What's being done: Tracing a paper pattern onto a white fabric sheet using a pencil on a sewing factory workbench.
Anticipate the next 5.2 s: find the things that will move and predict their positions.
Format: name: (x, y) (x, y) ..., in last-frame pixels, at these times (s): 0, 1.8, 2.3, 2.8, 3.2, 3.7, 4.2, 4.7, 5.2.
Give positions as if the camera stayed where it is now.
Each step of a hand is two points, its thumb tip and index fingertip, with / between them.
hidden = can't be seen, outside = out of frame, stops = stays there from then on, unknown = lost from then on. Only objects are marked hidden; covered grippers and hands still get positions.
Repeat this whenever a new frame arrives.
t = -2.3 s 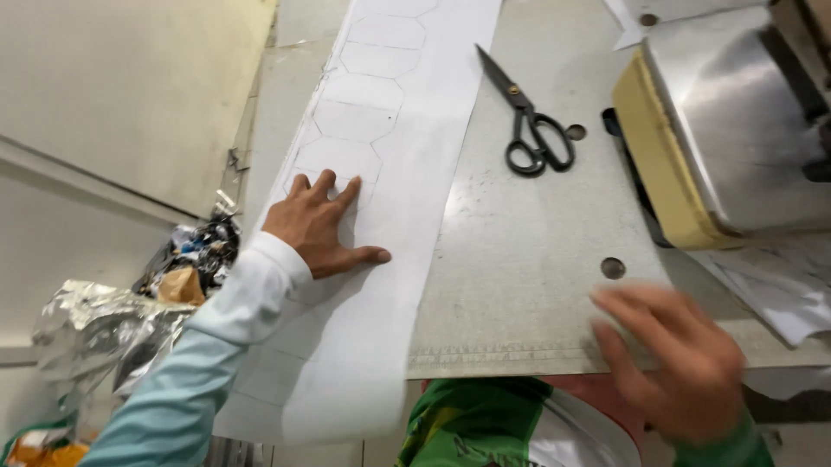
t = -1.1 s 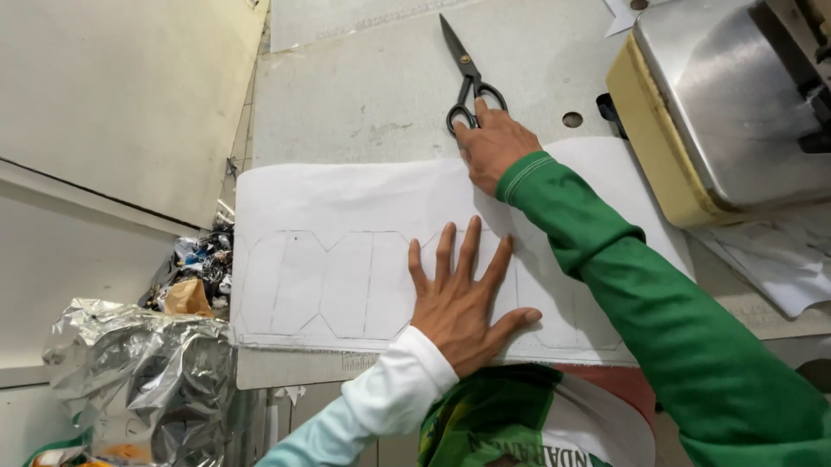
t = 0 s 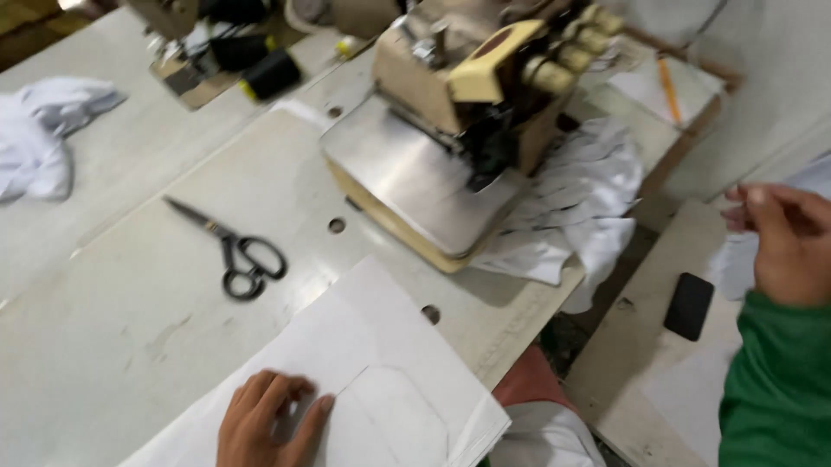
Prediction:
yellow pencil: (669, 88) (453, 356) (318, 351) (442, 392) (441, 447) (464, 455) (459, 445) (448, 449) (454, 439)
paper pattern piece: (652, 91) (421, 389) (293, 407) (301, 406) (305, 400) (334, 393) (339, 387) (328, 396) (327, 402)
left hand: (327, 399)/(312, 396) (231, 423)/(219, 413) (309, 424)/(277, 381) (311, 423)/(294, 392) (315, 421)/(314, 408) (302, 443)/(323, 404) (341, 407)/(341, 386) (335, 406)/(340, 388) (336, 414)/(339, 395)
right hand: (749, 188)/(745, 193) (475, 342)/(465, 320) (354, 320)/(346, 312) (382, 342)/(410, 348) (435, 362)/(402, 365) (436, 375)/(401, 370) (445, 357)/(412, 359) (441, 358)/(410, 364) (449, 343)/(417, 356)

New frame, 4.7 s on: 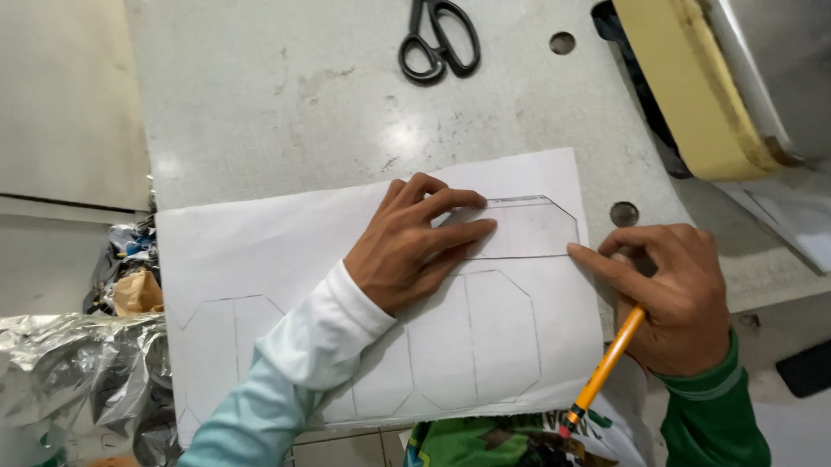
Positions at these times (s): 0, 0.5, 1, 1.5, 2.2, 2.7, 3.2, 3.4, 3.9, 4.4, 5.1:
yellow pencil: (610, 357) (618, 348) (620, 362) (611, 353) (620, 347) (619, 348) (617, 344) (616, 344) (723, 334) (717, 308) (665, 296)
left hand: (479, 241)/(493, 226) (478, 249)/(488, 233) (479, 244)/(486, 233) (482, 238)/(488, 226) (456, 237)/(488, 224) (458, 237)/(485, 225) (476, 246)/(507, 229) (479, 251)/(523, 242) (549, 317)/(537, 240) (566, 348)/(557, 233) (573, 342)/(553, 229)
right hand: (617, 259)/(575, 246) (629, 249)/(583, 242) (633, 248)/(579, 237) (627, 247)/(579, 239) (630, 240)/(582, 240) (630, 244)/(585, 240) (627, 242)/(581, 237) (632, 243)/(582, 238) (681, 257)/(668, 229) (636, 252)/(635, 226) (607, 246)/(613, 235)

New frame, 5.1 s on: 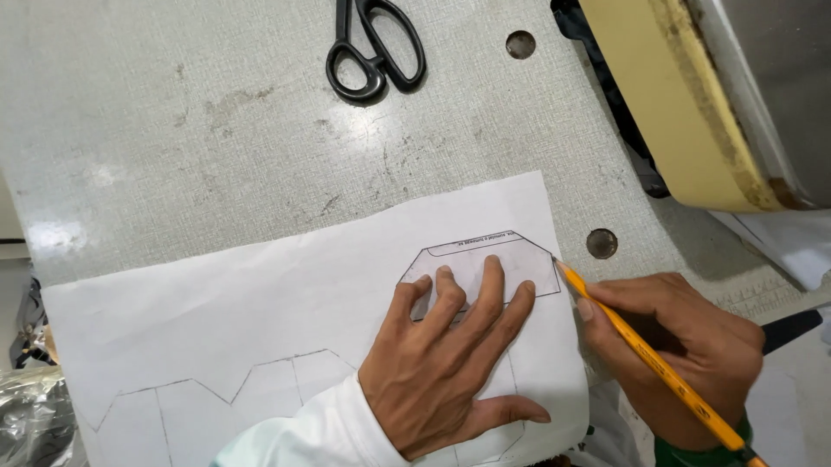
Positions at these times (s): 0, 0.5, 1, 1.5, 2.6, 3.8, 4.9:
yellow pencil: (656, 363) (658, 366) (657, 377) (657, 374) (680, 290) (642, 287) (613, 210)
right hand: (586, 300)/(592, 287) (588, 301)/(594, 289) (594, 321)/(595, 309) (595, 318)/(597, 302) (585, 275)/(581, 253) (547, 293)/(551, 253) (557, 234)/(528, 223)

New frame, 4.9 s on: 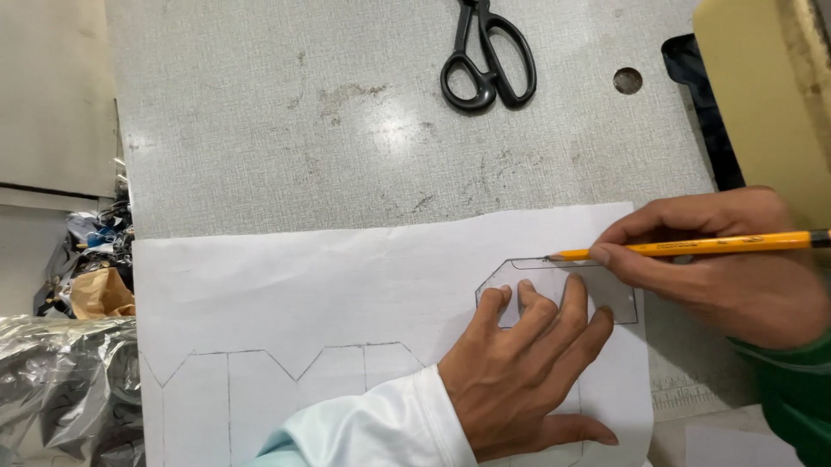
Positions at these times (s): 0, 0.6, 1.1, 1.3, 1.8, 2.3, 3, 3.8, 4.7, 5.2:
yellow pencil: (701, 245) (742, 251) (683, 286) (652, 302) (607, 330) (610, 320) (523, 317) (454, 315) (432, 346) (435, 353)
left hand: (622, 443)/(600, 308) (624, 440)/(601, 305) (616, 433)/(599, 316) (603, 414)/(600, 312) (525, 302)/(546, 280) (520, 300)/(544, 259) (530, 307)/(531, 256) (515, 281)/(516, 269) (487, 306)/(491, 304) (485, 309)/(489, 306)
right hand: (638, 260)/(605, 246) (662, 252)/(637, 247) (627, 271)/(584, 247) (606, 289)/(562, 273) (578, 321)/(545, 307) (585, 313)/(563, 258) (548, 300)/(521, 284) (546, 303)/(515, 298) stops

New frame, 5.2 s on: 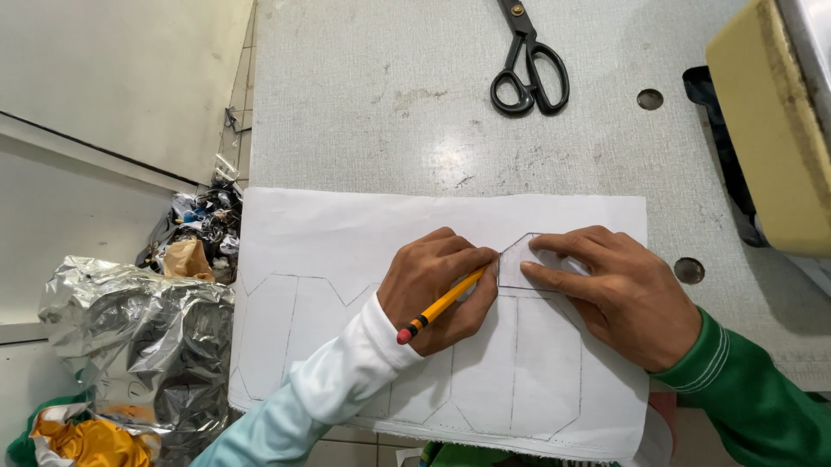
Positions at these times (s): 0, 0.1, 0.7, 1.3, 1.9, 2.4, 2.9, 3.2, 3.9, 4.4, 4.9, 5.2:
yellow pencil: (449, 297) (452, 301) (462, 319) (464, 326) (465, 363) (480, 346) (566, 354) (570, 352) (570, 354) (497, 337) (450, 327) (430, 323)
left hand: (494, 267)/(497, 267) (495, 270)/(498, 267) (493, 272)/(493, 272) (493, 275)/(495, 273) (493, 305)/(494, 299) (542, 318)/(549, 302) (615, 320)/(617, 320) (616, 317)/(622, 316) (609, 313)/(614, 321) (545, 305)/(540, 318) (509, 304)/(505, 306) (490, 302)/(490, 303)
right hand: (551, 282)/(521, 268) (551, 283)/(521, 269) (552, 278)/(522, 269) (552, 279)/(521, 268) (558, 277)/(523, 269) (567, 278)/(519, 263) (578, 275)/(547, 268) (584, 279)/(548, 267) (586, 280)/(555, 276) (588, 286)/(547, 289) stops

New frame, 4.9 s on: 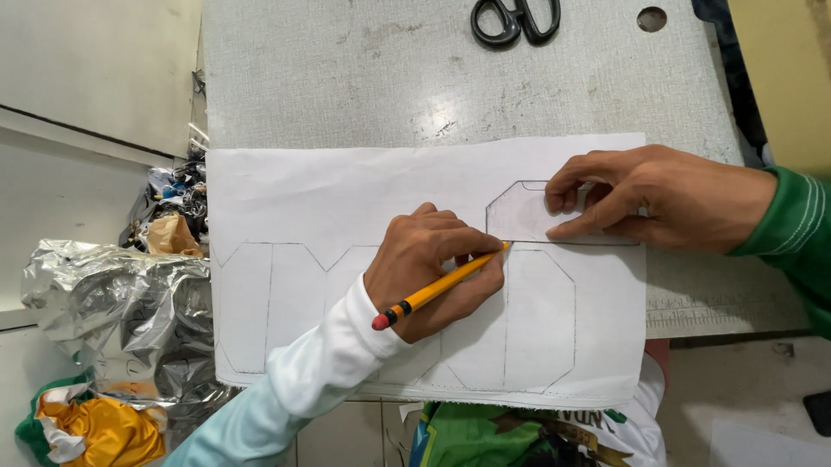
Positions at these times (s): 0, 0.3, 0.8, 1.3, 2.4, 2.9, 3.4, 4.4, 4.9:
white fabric sheet with traced outlines: (428, 269) (428, 269) (428, 269) (428, 269) (462, 285) (456, 266) stops
yellow pencil: (441, 284) (419, 281) (410, 280) (348, 240) (457, 209) (431, 212) (453, 235) (565, 288) (571, 288)
paper pattern piece: (561, 213) (561, 213) (561, 212) (561, 210) (498, 205) (465, 202) (442, 202) (468, 201) (465, 205)
left hand: (504, 256)/(500, 258) (483, 255)/(483, 257) (468, 256)/(474, 254) (391, 206)/(406, 186) (454, 221)/(479, 136) (423, 228)/(432, 152) (432, 223)/(413, 141) (435, 222)/(442, 214) (413, 213)/(427, 209)
right hand: (593, 232)/(548, 238) (592, 232)/(549, 240) (592, 231)/(550, 241) (602, 226)/(541, 230) (572, 164)/(562, 140) (540, 185)/(527, 157) (469, 199)/(463, 198) (539, 251)/(527, 220) (542, 253)/(530, 226)

